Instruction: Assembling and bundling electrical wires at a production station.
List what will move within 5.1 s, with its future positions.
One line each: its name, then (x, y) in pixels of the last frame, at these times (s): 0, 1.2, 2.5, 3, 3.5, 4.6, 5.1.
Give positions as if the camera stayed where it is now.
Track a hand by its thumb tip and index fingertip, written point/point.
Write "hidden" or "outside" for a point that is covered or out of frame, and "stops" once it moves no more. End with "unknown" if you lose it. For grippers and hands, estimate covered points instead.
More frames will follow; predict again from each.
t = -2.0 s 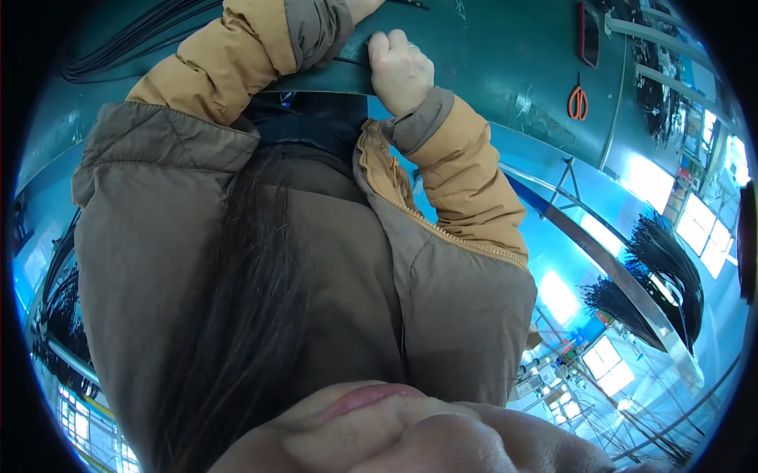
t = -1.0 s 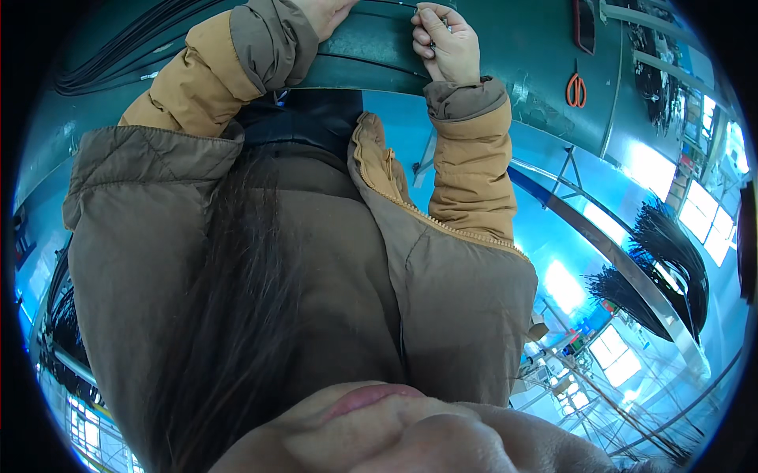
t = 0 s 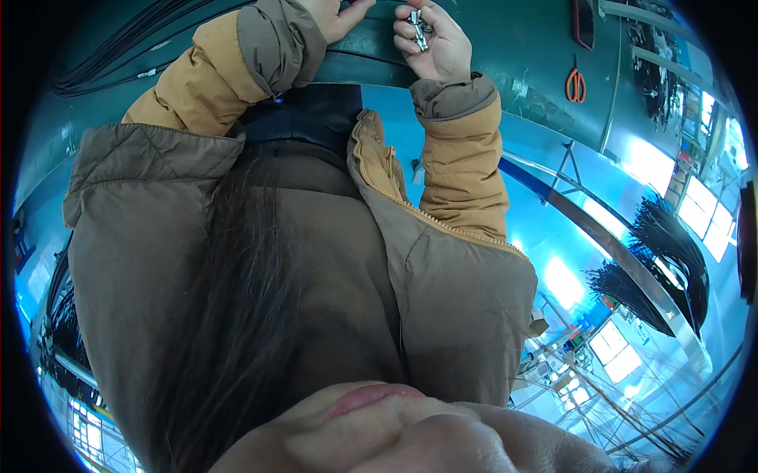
handful of small metal ferrules: (419, 31) (420, 34) hidden (462, 59) (474, 60) (437, 29) (438, 34)
thin black cable: (377, 1) (373, 4) (362, 10) (271, 31) (351, 39) stops
left hand: outside (368, 5)/outside (359, 10)/(359, 4) (163, 48)/(166, 41) (162, 52)/(162, 39) outside (355, 0)/outside
right hand: (429, 3)/outside (417, 3)/(414, 0) (407, 9)/(399, 17) (442, 47)/(438, 55) (445, 46)/(445, 51) (439, 3)/outside (434, 6)/(425, 4)

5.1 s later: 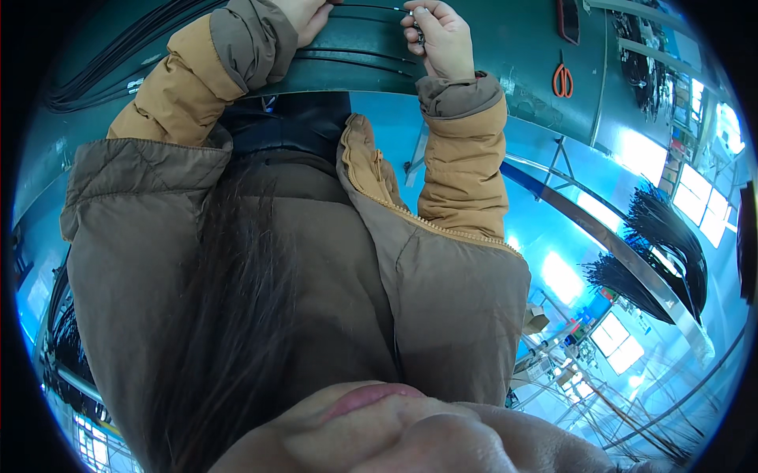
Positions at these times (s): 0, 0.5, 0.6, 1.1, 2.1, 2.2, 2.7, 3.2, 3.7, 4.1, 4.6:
handful of small metal ferrules: (420, 35) (397, 38) (395, 38) (400, 30) (403, 32) (403, 32) (405, 41) (434, 25) (445, 45) (444, 54) (425, 33)
thin black cable: (343, 5) (371, 11) (370, 10) (354, 6) (364, 13) (360, 10) (356, 12) (331, 14) (235, 46) (336, 48) (336, 48)
left hand: (336, 7)/outside (361, 13)/(362, 9) (362, 14)/(363, 10) (371, 5)/(370, 1) (369, 14)/(374, 7) (378, 10)/outside (369, 13)/(370, 6) (317, 15)/(313, 9) (136, 74)/(136, 69) (161, 53)/(158, 46) (223, 27)/(224, 16)
right hand: (415, 8)/(405, 6) (393, 5)/(386, 5) (389, 6)/(383, 7) (410, 0)/(390, 3) (391, 4)/(378, 6) outside/(389, 2) (397, 4)/(389, 12) (413, 14)/(410, 15) (423, 35)/(421, 40) (428, 48)/(428, 54) (423, 6)/(417, 4)

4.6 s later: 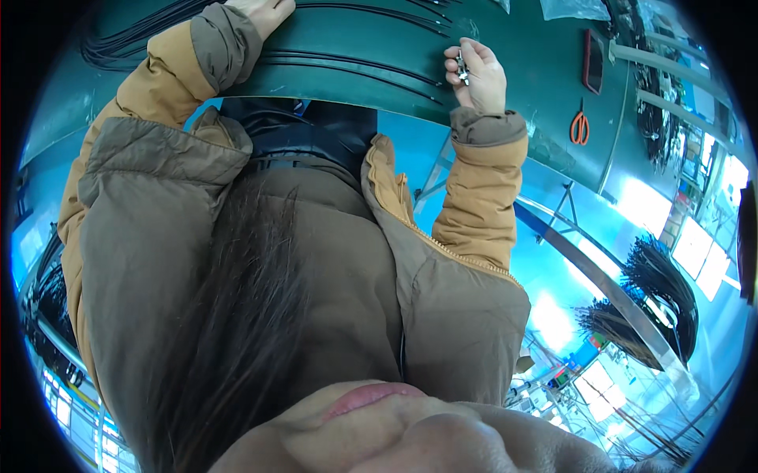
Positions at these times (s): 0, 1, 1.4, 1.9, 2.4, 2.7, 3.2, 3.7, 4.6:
handful of small metal ferrules: (462, 69) (454, 48) (458, 57) (443, 55) (449, 59) (453, 61) (452, 65) (446, 59) hidden
thin black cable: (343, 6) (427, 22) (430, 28) (430, 32) (432, 35) (434, 38) (433, 40) (434, 47) (335, 27)
left hand: (277, 22)/(280, 12) (380, 24)/(394, 8) (407, 18)/(409, 13) (415, 24)/(417, 19) (417, 26)/(420, 22) (415, 30)/(419, 26) (414, 33)/(420, 29) (430, 35)/(435, 26) (267, 20)/(266, 16)
right hand: (465, 42)/(459, 39) (453, 20)/(446, 25) (464, 33)/(455, 30) (447, 27)/(436, 30) (456, 34)/(449, 28) (459, 33)/(447, 32) (448, 33)/(436, 35) (456, 24)/(445, 31) (462, 56)/(458, 62)

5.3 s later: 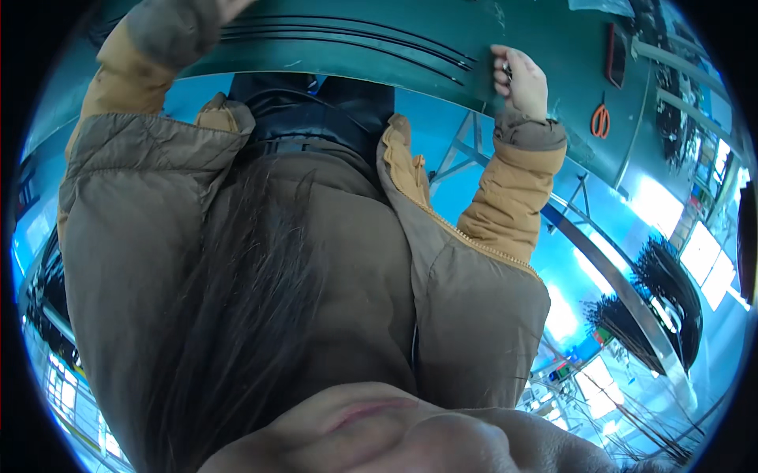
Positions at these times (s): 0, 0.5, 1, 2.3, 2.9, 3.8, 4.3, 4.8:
handful of small metal ferrules: (507, 71) (487, 50) (486, 48) (474, 41) (479, 32) hidden hidden (498, 68)
thin black cable: hidden (438, 9) hidden hidden (446, 17) (397, 7) (369, 4) (331, 19)
left hand: outside outside (417, 0)/outside (443, 5)/(436, 1) (437, 11)/(434, 6) (445, 16)/(448, 7) outside (189, 26)/(191, 21)
right hand: (500, 54)/(490, 51) (488, 21)/(482, 18) (486, 20)/(482, 18) (473, 13)/(464, 16) (452, 19)/(466, 23) (460, 8)/(455, 21) (474, 35)/(479, 40) (470, 56)/(478, 60)

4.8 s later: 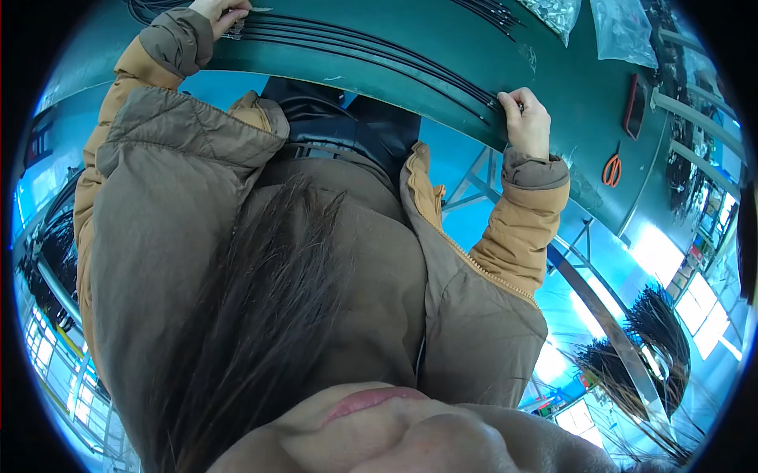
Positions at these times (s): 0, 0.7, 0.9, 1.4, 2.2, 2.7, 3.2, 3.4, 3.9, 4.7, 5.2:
handful of small metal ferrules: (521, 108) (523, 95) (522, 88) (513, 76) (509, 83) (512, 85) (513, 85) (513, 85) (514, 85) hidden hidden
thin black cable: hidden hidden outside (469, 29) hidden hidden hidden hidden hidden hidden (483, 51)
left hand: (229, 17)/(233, 12) outside outside (457, 26)/(461, 18) (463, 33)/(467, 29) (463, 33)/(465, 29) outside outside (473, 31)/(472, 28) (472, 37)/(484, 28) (474, 35)/(470, 29)
right hand: (497, 93)/(504, 98) (518, 72)/(513, 61) (522, 62)/(514, 56) (515, 54)/(508, 47) (509, 56)/(501, 49) (512, 55)/(504, 51) (480, 21)/(477, 18) (441, 30)/(452, 26) (517, 48)/(512, 50) (508, 41)/(500, 43) (516, 57)/(511, 59)

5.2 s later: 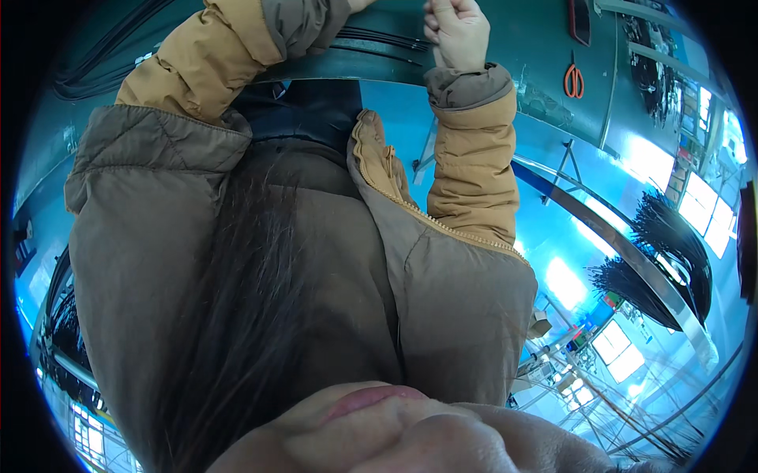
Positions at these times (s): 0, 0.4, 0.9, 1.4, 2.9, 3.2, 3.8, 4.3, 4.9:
handful of small metal ferrules: hidden hidden hidden (457, 17) outside outside (424, 18) (422, 5) hidden
thin black cable: (397, 1) (291, 1) (288, 20) (288, 20) hidden hidden hidden hidden hidden
thin black cable: hidden hidden hidden hidden (320, 9) outside outside hidden hidden
left hand: outside (171, 22)/(171, 19) (161, 36)/(163, 24) outside (279, 2)/outside outside outside outside outside
right hand: outside/(430, 0) (439, 19)/(444, 26) (452, 29)/(449, 31) outside outside outside outside outside outside

